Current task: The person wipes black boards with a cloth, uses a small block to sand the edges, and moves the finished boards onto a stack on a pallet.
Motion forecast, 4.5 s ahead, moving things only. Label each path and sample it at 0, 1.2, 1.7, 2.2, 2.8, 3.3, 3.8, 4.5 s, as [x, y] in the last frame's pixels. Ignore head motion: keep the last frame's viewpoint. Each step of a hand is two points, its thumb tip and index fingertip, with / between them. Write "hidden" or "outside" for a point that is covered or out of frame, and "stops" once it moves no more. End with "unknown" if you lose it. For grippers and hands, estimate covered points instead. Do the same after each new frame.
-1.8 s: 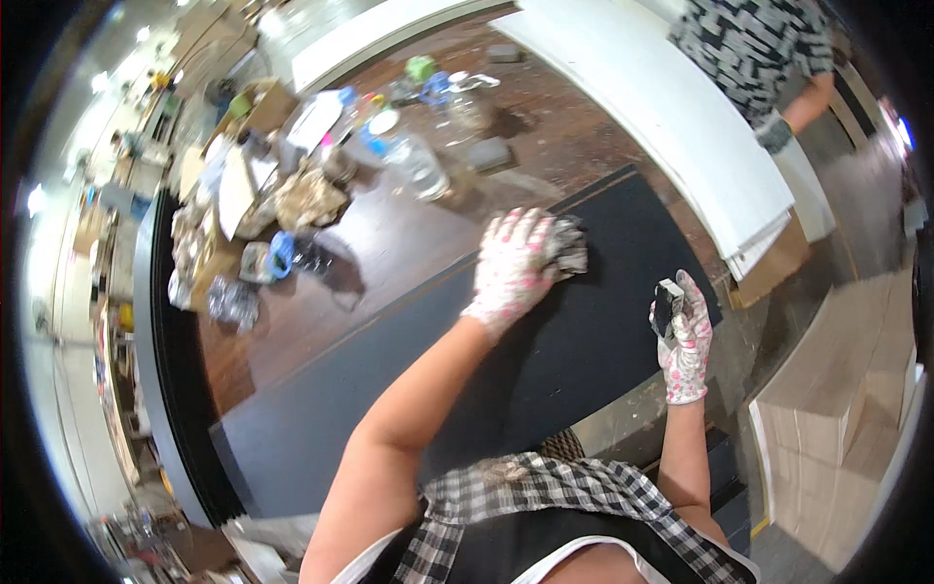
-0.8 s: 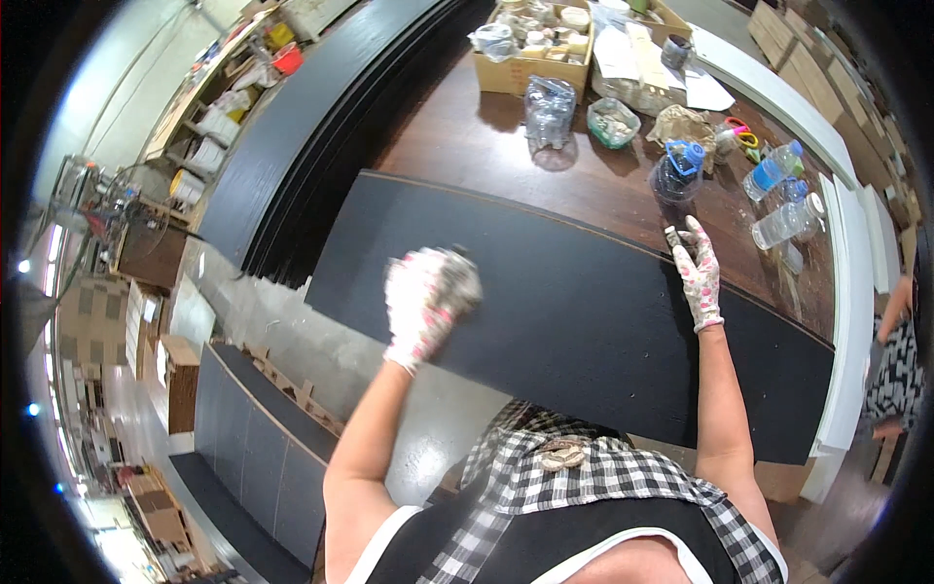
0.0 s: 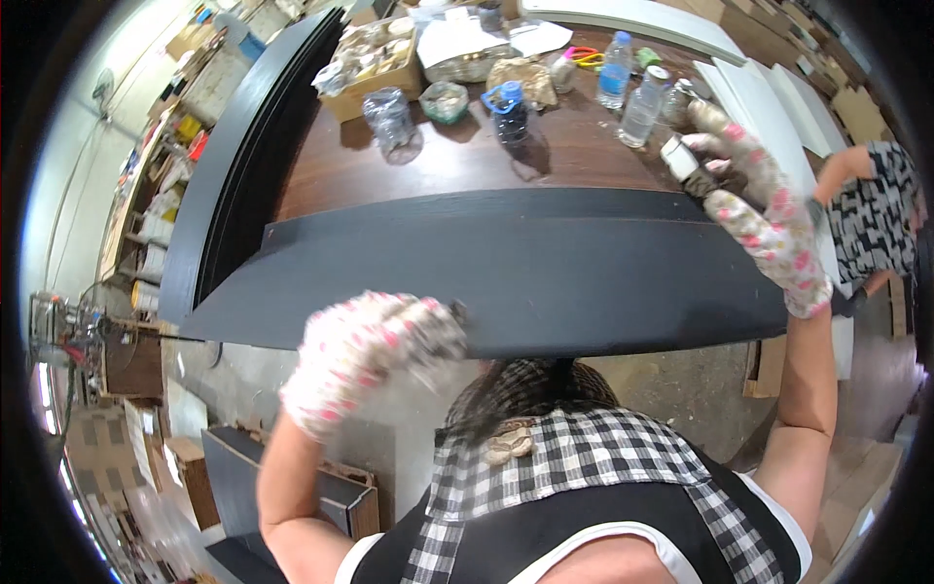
long black board: [518, 285] [466, 223] [468, 305] [508, 338] [490, 299] [533, 339] [532, 352] [545, 357]
stained grey cloth: [430, 336] [161, 225] [168, 266] [170, 277] [168, 268] [178, 275] [176, 283] [178, 288]
small sanding block: [689, 168] [700, 71] [496, 49] [457, 82] [446, 95] stops
left hand: [388, 348]/[428, 310] [160, 227]/[156, 221] [171, 262]/[163, 259] [178, 274]/[174, 272] [181, 261]/[178, 263] [187, 274]/[183, 274] [191, 288]/[172, 295] [187, 299]/[179, 295]
right hand: [710, 200]/[702, 111] [714, 78]/[717, 52] [513, 61]/[511, 44] [461, 82]/[465, 67] [427, 95]/[435, 94] [475, 95]/[446, 86] [472, 104]/[448, 97] [483, 100]/[466, 105]

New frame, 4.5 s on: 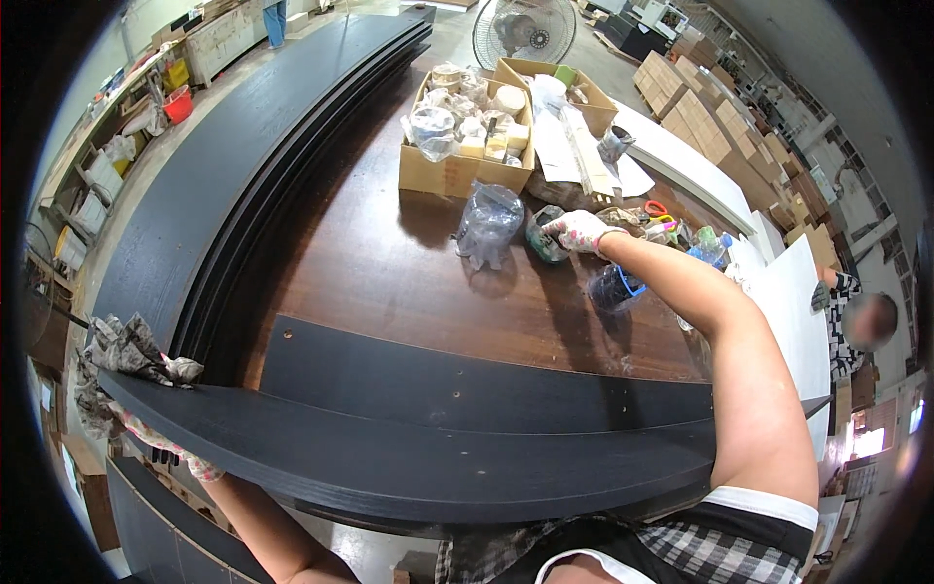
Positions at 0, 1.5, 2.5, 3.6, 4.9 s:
long black board: [518, 474] [534, 412] [578, 434] [649, 401] [658, 413]
stained grey cloth: [124, 359] [164, 299] [502, 353] [760, 380] [755, 400]
left hand: [141, 389]/[124, 365] [183, 321]/[149, 293] [492, 361]/[495, 310] [422, 372]/[403, 319] [587, 390]/[568, 383]
right hand: [564, 238]/[540, 232] [654, 386]/[670, 355] [695, 377]/[696, 313] [779, 387]/[782, 367] [772, 401]/[784, 380]

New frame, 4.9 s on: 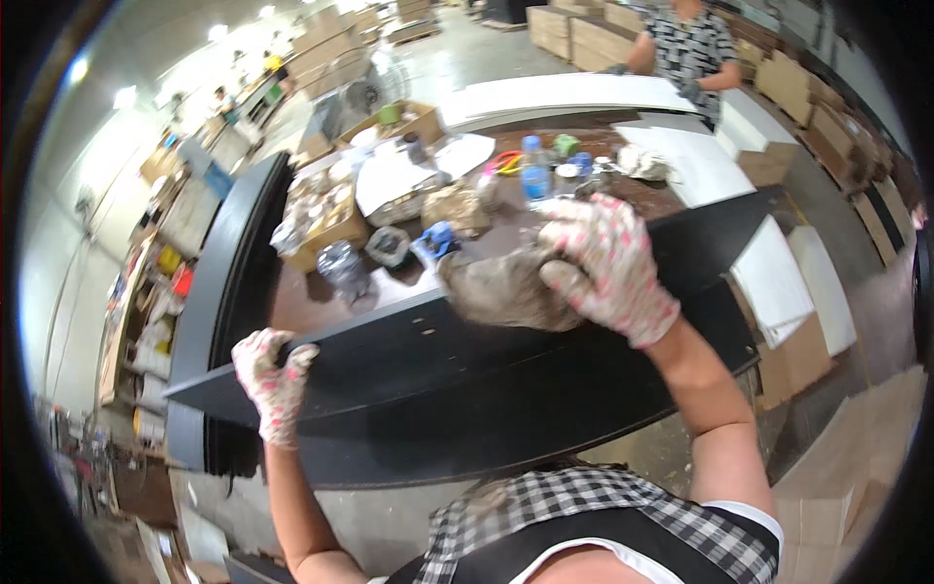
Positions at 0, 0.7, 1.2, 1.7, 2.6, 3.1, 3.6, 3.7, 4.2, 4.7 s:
long black board: [467, 343] [437, 414] [464, 410] [451, 411] [436, 423] [512, 392] [533, 387] stops
stained grey cloth: [508, 288] [524, 295] [470, 354] [462, 382] stops
small sanding block: [388, 244] [388, 244] [388, 244] [388, 244] [418, 258] [628, 265] [580, 253] [594, 247] [650, 212] [696, 189]
left hand: [315, 343]/[293, 341] [343, 381]/[326, 389] [370, 361]/[361, 383] [379, 366]/[377, 386] [375, 366]/[373, 386] [354, 366]/[351, 387] [331, 380]/[329, 401] [328, 382]/[326, 405] [324, 385]/[322, 408] [329, 383]/[328, 402]
right hand: [544, 275]/[551, 241] [509, 269]/[520, 267] [473, 339]/[463, 322] [402, 255]/[401, 248] [427, 269]/[420, 245] [635, 274]/[638, 258] [589, 266]/[588, 254] [604, 258]/[603, 245] [655, 222]/[656, 212] [690, 194]/[695, 186]

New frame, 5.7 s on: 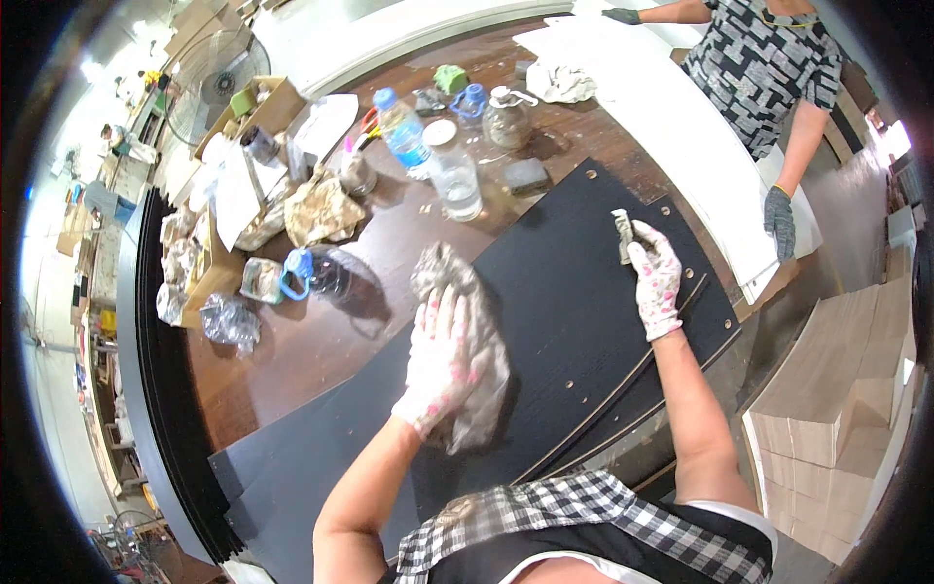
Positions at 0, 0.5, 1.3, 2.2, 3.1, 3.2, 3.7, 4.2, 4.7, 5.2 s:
long black board: [489, 372] [489, 372] [489, 372] [366, 487] [274, 462] [230, 462] [144, 465] [142, 474] [138, 434] [136, 393]
stained grey cloth: [470, 347] [601, 203] [285, 485] [286, 581] outside outside outside outside [225, 555] [205, 530]
small sanding block: [625, 237] [643, 226] [453, 310] [461, 500] [413, 541] [317, 530] [183, 485] [188, 509] [213, 492] [289, 451]
left hand: [487, 351]/[466, 299] [602, 189]/[578, 154] [278, 470]/[252, 461] [254, 568]/[263, 562] [246, 582]/[255, 574] outside/[258, 583] outside outside [223, 568]/[221, 560] [200, 541]/[196, 534]
right hand: [630, 245]/[634, 222] [644, 237]/[648, 216] [467, 312]/[463, 288] [474, 497]/[462, 452] [438, 555]/[416, 488] [332, 544]/[315, 488] [184, 483]/[172, 474] [190, 508]/[181, 499] [217, 494]/[209, 480] [299, 450]/[290, 437]

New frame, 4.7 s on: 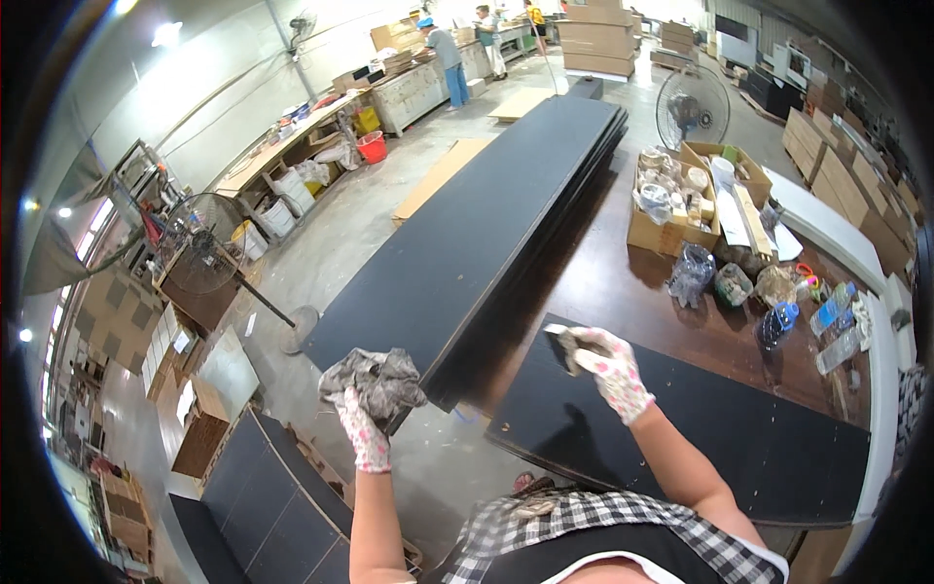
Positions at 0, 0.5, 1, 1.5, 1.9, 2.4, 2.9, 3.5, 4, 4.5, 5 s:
long black board: [489, 204] [503, 183] [475, 205] stops
stained grey cloth: [375, 381] [372, 335] [330, 355] [592, 351] [606, 341] [716, 427] [625, 396] [541, 457] [576, 401] [664, 413] [676, 421]
small sanding block: [562, 347] [672, 397] [708, 401] [730, 406] [721, 409] [742, 400] [747, 394] [731, 385] [736, 398] [688, 378] [559, 310]
left hand: [348, 385]/[345, 373] [350, 334]/[345, 323] [296, 358]/[289, 333] [595, 372]/[601, 352] [617, 358]/[624, 348] [688, 476]/[715, 439] [634, 441]/[640, 415] [562, 429]/[553, 408] [592, 445]/[583, 399] [656, 436]/[660, 410] [668, 442]/[673, 415]
right hand: [577, 355]/[569, 335] [681, 404]/[680, 389] [718, 409]/[715, 392] [736, 421]/[737, 408] [727, 420]/[732, 405] [747, 411]/[749, 393] [754, 402]/[754, 386] [742, 391]/[739, 376] [744, 408]/[744, 392] [698, 381]/[693, 365] [571, 313]/[563, 301]

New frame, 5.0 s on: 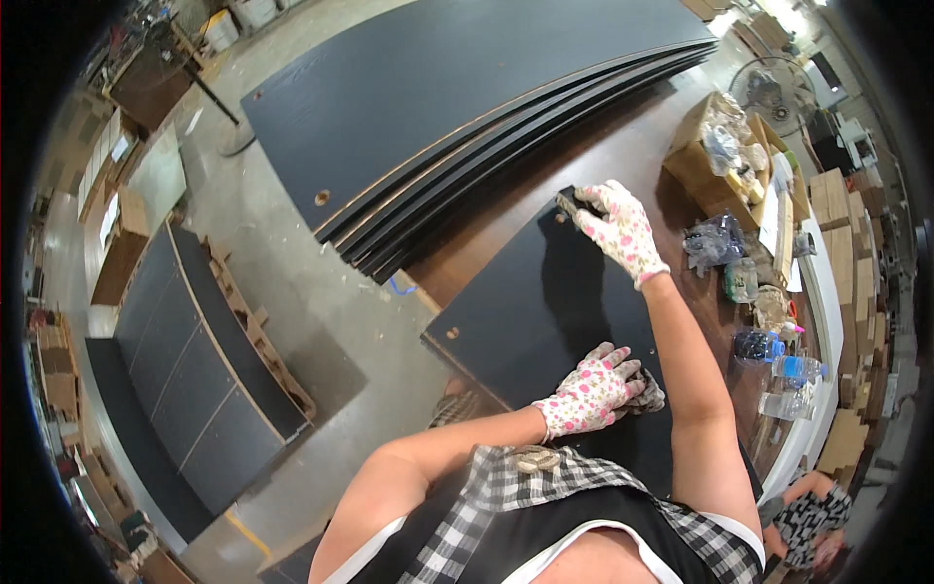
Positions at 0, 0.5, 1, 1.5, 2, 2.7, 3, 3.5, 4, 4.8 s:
stained grey cloth: [639, 391] [635, 396] [630, 400] [610, 412] [625, 409] [613, 402] [617, 403] [667, 432] [649, 420] [649, 418]
small sanding block: [571, 203] [399, 348] [562, 192] [549, 200] [649, 300] [687, 357] [682, 361] [719, 405] [732, 441] [747, 459]
left hand: [623, 409]/[639, 382] [633, 421]/[646, 402] [615, 415]/[633, 389] [608, 420]/[623, 395] [594, 422]/[622, 398] [577, 416]/[615, 395] [587, 412]/[624, 397] [643, 436]/[674, 428] [633, 429]/[656, 416] [633, 426]/[661, 414]
right hand: [584, 214]/[581, 195] [420, 365]/[410, 349] [566, 208]/[572, 190] [552, 216]/[559, 199] [647, 314]/[656, 298] [686, 367]/[691, 359] [678, 372]/[688, 365] [715, 416]/[719, 411] [729, 452]/[733, 443] [744, 466]/[746, 462]

